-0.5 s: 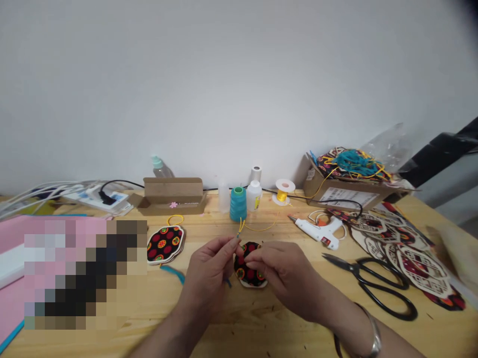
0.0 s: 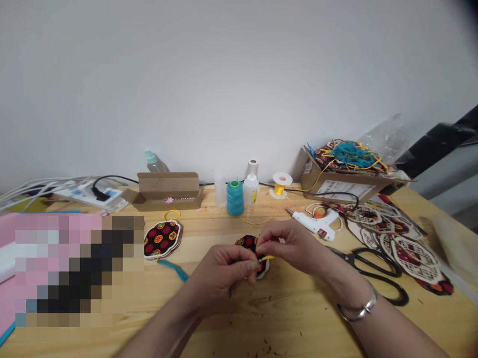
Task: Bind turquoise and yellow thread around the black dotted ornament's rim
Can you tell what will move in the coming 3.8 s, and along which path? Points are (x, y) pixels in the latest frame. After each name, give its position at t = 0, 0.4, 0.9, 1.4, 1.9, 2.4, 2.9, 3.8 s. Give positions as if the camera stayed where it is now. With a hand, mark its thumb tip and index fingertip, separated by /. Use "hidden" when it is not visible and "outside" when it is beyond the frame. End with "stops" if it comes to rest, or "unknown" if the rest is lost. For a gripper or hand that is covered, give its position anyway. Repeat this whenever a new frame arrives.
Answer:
turquoise and yellow thread bundle: (258, 261) (244, 240) (246, 241) (245, 239) (243, 239) (249, 247) (250, 251) (243, 240)
left hand: (259, 263)/(257, 278) (246, 240)/(246, 250) (248, 240)/(250, 243) (246, 240)/(248, 245) (245, 237)/(248, 242) (254, 248)/(257, 254) (261, 250)/(263, 261) (242, 239)/(239, 253)
right hand: (258, 248)/(258, 253) (248, 245)/(248, 250) (248, 246)/(245, 253) (249, 246)/(245, 252) (271, 233)/(271, 244) (252, 247)/(247, 245) (254, 245)/(256, 252) (261, 239)/(248, 240)

